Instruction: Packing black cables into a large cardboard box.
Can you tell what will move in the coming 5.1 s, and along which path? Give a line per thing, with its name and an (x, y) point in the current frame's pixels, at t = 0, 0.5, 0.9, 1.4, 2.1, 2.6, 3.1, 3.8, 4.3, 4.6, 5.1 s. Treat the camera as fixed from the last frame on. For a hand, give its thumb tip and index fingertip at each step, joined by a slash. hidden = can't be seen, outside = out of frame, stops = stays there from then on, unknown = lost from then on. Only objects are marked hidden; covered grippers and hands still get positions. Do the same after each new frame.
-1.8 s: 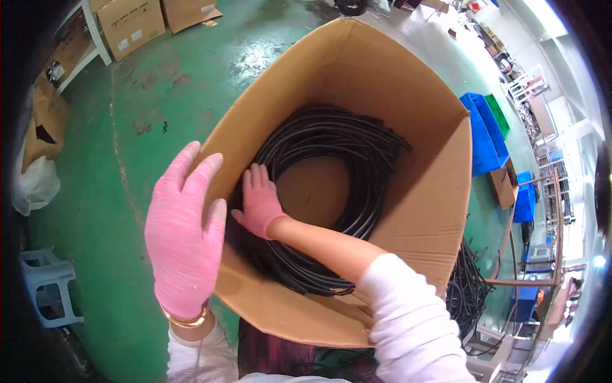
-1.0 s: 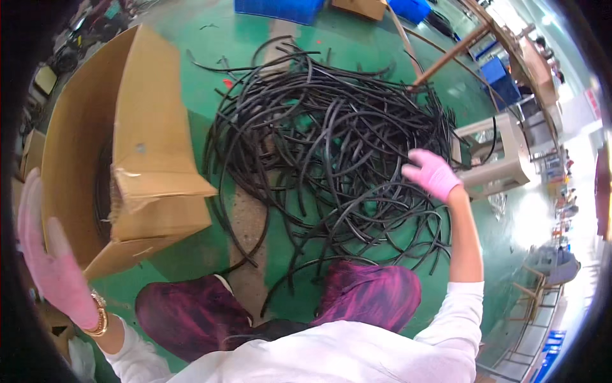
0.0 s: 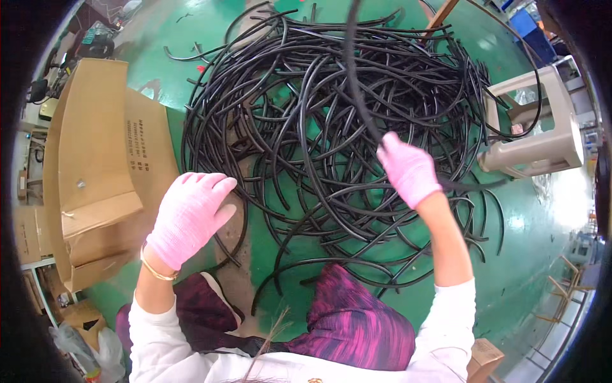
bundle of black cables: (384, 146) (379, 179) (329, 185) (403, 145) (362, 130) (334, 169) (425, 200) (444, 114) (370, 166) (360, 183) (401, 216)
left hand: (224, 208)/(229, 182) (260, 231)/(262, 212) (271, 237)/(272, 218) (298, 229)/(293, 222) (248, 159)/(247, 148) (279, 145)/(274, 141) (325, 218)/(331, 208) (320, 229)/(331, 209) (322, 198)/(325, 192) (317, 178)/(315, 168) (293, 171)/(291, 164)
right hand: (382, 154)/(390, 150) (377, 186)/(376, 174) (316, 186)/(326, 177) (382, 153)/(387, 150) (352, 149)/(354, 146) (330, 192)/(330, 193) (445, 179)/(435, 157) (446, 118)/(444, 115) (377, 173)/(380, 166) (366, 192)/(368, 172) (408, 217)/(406, 206)

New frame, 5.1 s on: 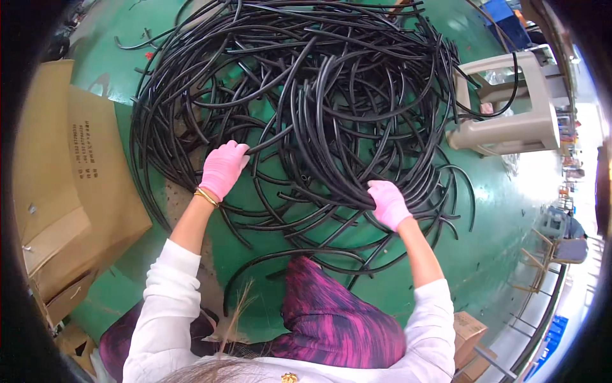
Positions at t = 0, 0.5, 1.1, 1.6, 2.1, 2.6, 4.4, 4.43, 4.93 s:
bundle of black cables: (363, 198) (405, 156) (334, 162) (342, 183) hidden (76, 176) hidden hidden hidden
left hand: (243, 159)/(241, 151) (262, 224)/(266, 216) (306, 199)/(313, 180) (333, 338)/(174, 127) unknown
right hand: (371, 199)/(368, 187) (385, 175)/(386, 161) (327, 188)/(320, 175) (397, 254)/(361, 73) unknown

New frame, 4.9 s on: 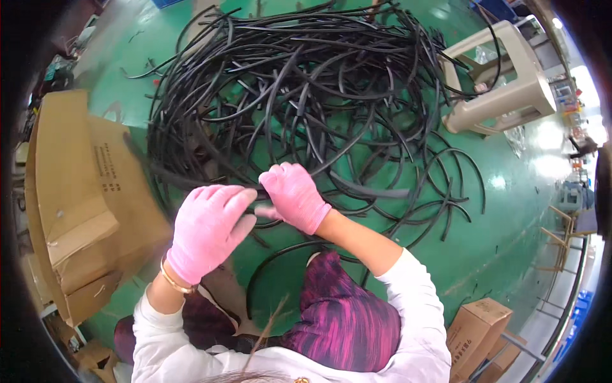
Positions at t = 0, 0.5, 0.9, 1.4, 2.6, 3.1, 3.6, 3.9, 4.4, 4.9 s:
bundle of black cables: (268, 191) (319, 158) (289, 212) (291, 146) (293, 116) (287, 114) (381, 85) (375, 115) (306, 97) (335, 183)
left hand: (248, 220)/(251, 193) (233, 218)/(225, 210) (217, 216)/(207, 220) (204, 187)/(201, 183) (231, 211)/(227, 204) (266, 212)/(261, 206) (243, 215)/(240, 206) (249, 195)/(247, 190) (261, 138)/(263, 136) (240, 199)/(249, 186)
right hand: (264, 206)/(271, 184) (328, 160)/(320, 153) (297, 203)/(298, 203) (283, 152)/(295, 143) (283, 113)/(292, 116) (271, 121)/(277, 114) (385, 88)/(379, 80) (383, 121)/(375, 107) (315, 108)/(304, 88) (355, 186)/(351, 175)

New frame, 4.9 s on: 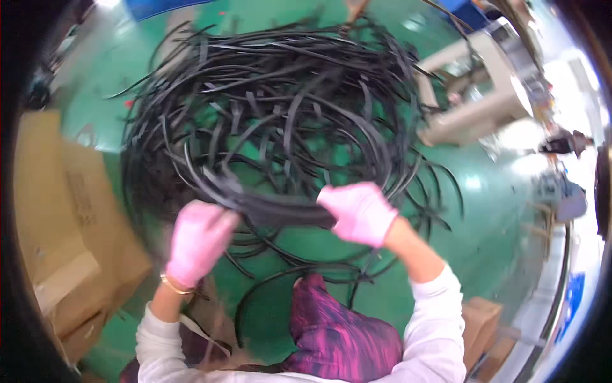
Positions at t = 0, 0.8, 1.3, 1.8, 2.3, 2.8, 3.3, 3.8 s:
bundle of black cables: (316, 213) (409, 249) (425, 246) (377, 202) (299, 214) (103, 204) (96, 202) (82, 266)
left hand: (220, 235)/(228, 222) (227, 248)/(237, 235) (339, 270)/(351, 249) (301, 228)/(310, 185) (256, 256)/(208, 188) (136, 243)/(141, 217) (92, 292)/(91, 225) (132, 347)/(116, 278)
right hand: (336, 214)/(331, 204) (399, 250)/(403, 255) (411, 242)/(416, 239) (364, 216)/(351, 193) (263, 259)/(255, 205) (185, 299)/(164, 236) (306, 46)/(307, 3) unknown

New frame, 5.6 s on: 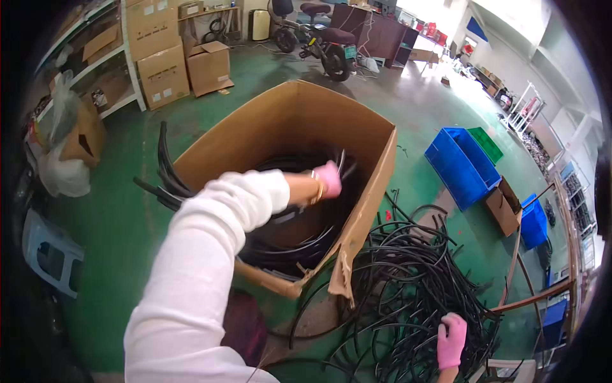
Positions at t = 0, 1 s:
bundle of black cables: (320, 196) (325, 237)
left hand: (335, 184)/(329, 172) (348, 223)/(331, 212)
right hand: (442, 328)/(445, 321) (416, 342)/(417, 339)

